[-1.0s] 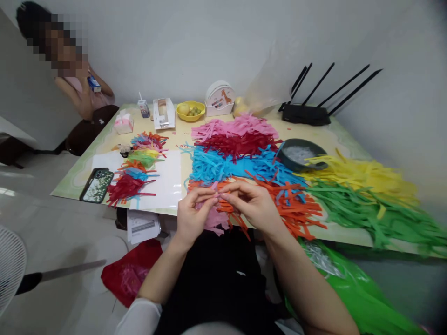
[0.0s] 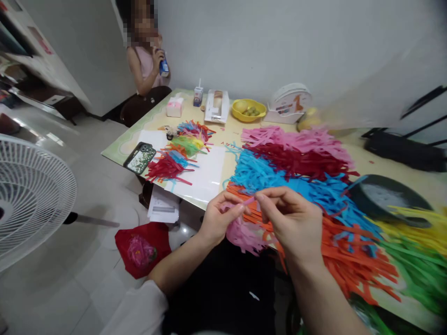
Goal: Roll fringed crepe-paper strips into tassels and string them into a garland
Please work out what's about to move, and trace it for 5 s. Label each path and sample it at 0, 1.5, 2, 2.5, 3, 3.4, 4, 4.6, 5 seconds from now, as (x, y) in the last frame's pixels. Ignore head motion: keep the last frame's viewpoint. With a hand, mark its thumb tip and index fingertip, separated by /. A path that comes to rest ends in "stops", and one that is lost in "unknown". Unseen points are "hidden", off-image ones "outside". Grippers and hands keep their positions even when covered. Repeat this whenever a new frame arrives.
pink fringed paper tassel: (244, 230) hidden hidden hidden (159, 159) stops
yellow fringed paper strip: hidden hidden outside outside outside outside (352, 152) (336, 196) (329, 208)
right hand: (258, 195)/(258, 198) outside outside outside outside unknown

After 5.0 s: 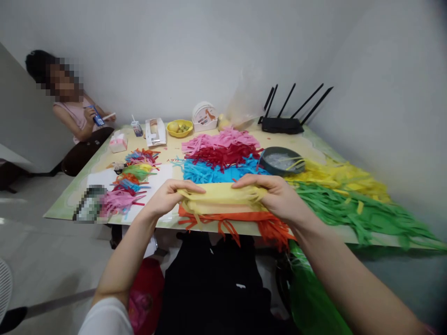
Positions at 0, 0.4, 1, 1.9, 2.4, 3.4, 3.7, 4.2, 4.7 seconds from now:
yellow fringed paper strip: (220, 196) (219, 200) (226, 201) (222, 200) (223, 200) (222, 205) (221, 205) (220, 213) (229, 217)
left hand: (189, 196)/(203, 193) (191, 212)/(200, 196) (214, 202)/(209, 209) (207, 201)/(207, 193) (205, 197)/(201, 202) (205, 205)/(202, 207) (201, 204)/(207, 201) (203, 217)/(208, 218) (215, 218)/(221, 217)
right hand: (251, 196)/(233, 193) (250, 194)/(240, 204) (241, 205)/(230, 191) (241, 203)/(238, 204) (242, 199)/(243, 204) (239, 207)/(239, 208) (240, 206)/(233, 203) (244, 218)/(235, 222) (242, 224)/(227, 211)

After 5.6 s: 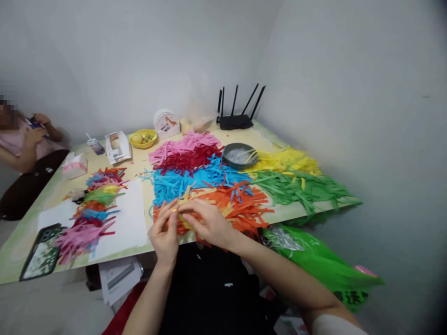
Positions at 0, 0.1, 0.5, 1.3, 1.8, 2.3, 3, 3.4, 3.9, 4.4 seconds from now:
yellow fringed paper strip: (181, 214) (175, 220) (207, 258) (182, 242) (171, 232) (159, 242) (159, 231) (157, 239) (155, 251) (147, 265)
left hand: (171, 213)/(175, 208) (158, 224)/(166, 222) (198, 245)/(203, 247) (175, 227)/(175, 229) (175, 211)/(177, 212) (164, 221)/(166, 222) (164, 225)/(168, 225) (166, 223)/(167, 223) (162, 225)/(162, 225) (155, 231)/(155, 229)
right hand: (185, 215)/(179, 213) (200, 184)/(195, 182) (225, 155)/(228, 152) (232, 149)/(234, 151) (179, 212)/(180, 211) (167, 219)/(169, 219) (169, 222)/(169, 222) (170, 221)/(169, 220) (164, 220)/(166, 220) (157, 228)/(160, 228)

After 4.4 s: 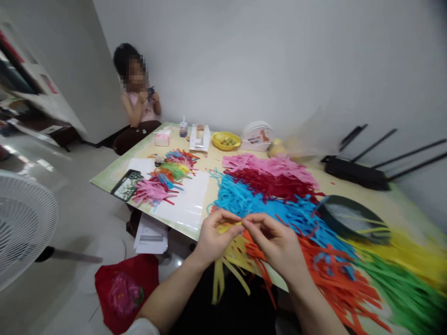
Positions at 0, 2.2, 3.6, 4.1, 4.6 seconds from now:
yellow fringed paper strip: (232, 249) (153, 187) stops
green fringed paper strip: hidden outside outside (387, 231) (268, 200)
left hand: (247, 226)/(241, 222) outside outside (360, 207)/(361, 205) (251, 194)/(259, 192)

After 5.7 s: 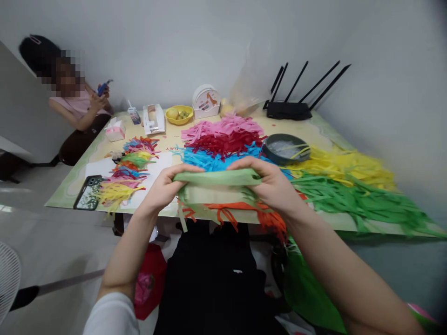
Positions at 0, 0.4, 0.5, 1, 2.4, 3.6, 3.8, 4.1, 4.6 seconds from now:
green fringed paper strip: (217, 181) (220, 187) (220, 189) (221, 191) (213, 193) (216, 198) (217, 196) stops
left hand: (188, 181)/(199, 175) (189, 191)/(201, 195) (184, 193)/(200, 198) (210, 194)/(205, 195) (199, 190)/(198, 184) (211, 196)/(208, 205) (208, 196)/(207, 200) (202, 194)/(206, 188) (206, 196)/(210, 196)
right hand: (235, 180)/(229, 175) (242, 185)/(241, 195) (243, 186)/(243, 198) (253, 187)/(243, 204) (229, 192)/(225, 186) (234, 196)/(226, 201) (229, 195)/(223, 191) (226, 192)/(222, 191) (231, 191)/(224, 195)

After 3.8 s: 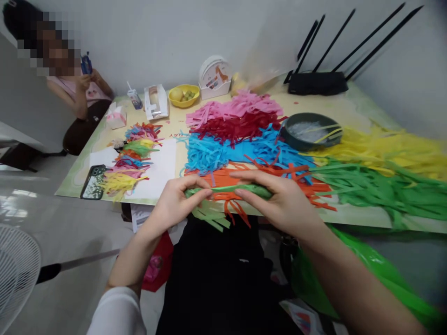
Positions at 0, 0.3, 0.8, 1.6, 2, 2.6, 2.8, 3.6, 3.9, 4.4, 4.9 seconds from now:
green fringed paper strip: (223, 190) (219, 187) (222, 185) (231, 188) (233, 169) (230, 212) (228, 201) (212, 201) (211, 211) (219, 208) (223, 220)
left hand: (213, 190)/(211, 195) (206, 188)/(210, 181) (210, 190)/(215, 190) (216, 179)/(223, 177) (227, 164)/(231, 158) (218, 186)/(217, 193) (218, 184)/(215, 190) (201, 184)/(196, 186) (198, 187)/(192, 188) (206, 190)/(201, 190) (212, 198)/(206, 199)
right hand: (237, 190)/(231, 185) (234, 186)/(229, 184) (240, 184)/(232, 188) (225, 184)/(221, 188) (231, 163)/(231, 164) (288, 126)/(290, 124) (290, 128)/(292, 126) (307, 123)/(315, 126) (293, 124)/(297, 127) (297, 154)/(290, 157) (280, 190)/(275, 189)

